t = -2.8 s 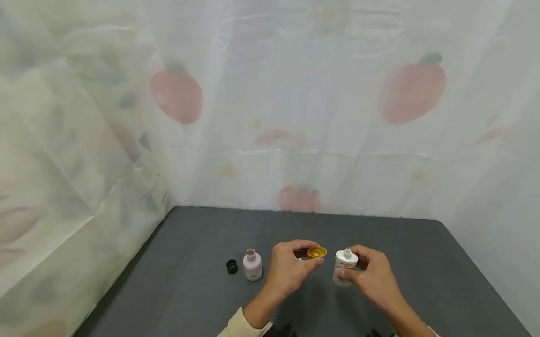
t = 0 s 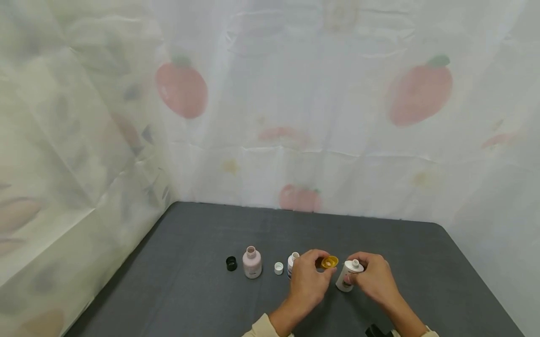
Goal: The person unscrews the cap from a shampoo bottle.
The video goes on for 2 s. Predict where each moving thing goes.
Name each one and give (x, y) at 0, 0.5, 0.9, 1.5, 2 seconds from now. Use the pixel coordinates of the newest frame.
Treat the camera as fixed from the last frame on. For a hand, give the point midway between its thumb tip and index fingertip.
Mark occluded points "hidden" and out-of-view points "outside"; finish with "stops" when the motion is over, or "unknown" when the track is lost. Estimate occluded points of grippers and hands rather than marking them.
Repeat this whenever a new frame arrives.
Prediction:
gold bottle cap: (329, 262) (327, 265) (325, 267) (325, 271) (324, 272)
left hand: (328, 263) (325, 268) (323, 270) (321, 274) (319, 277)

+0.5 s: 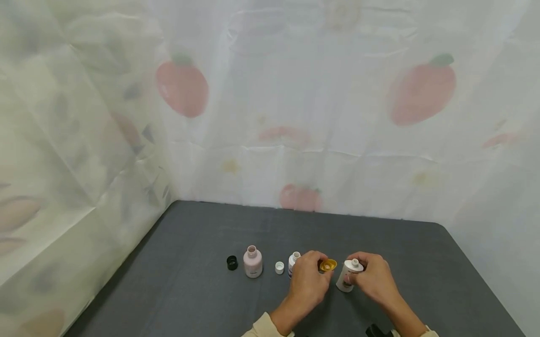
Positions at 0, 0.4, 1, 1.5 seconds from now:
left hand: (326, 267) (324, 270) (322, 274) (320, 277)

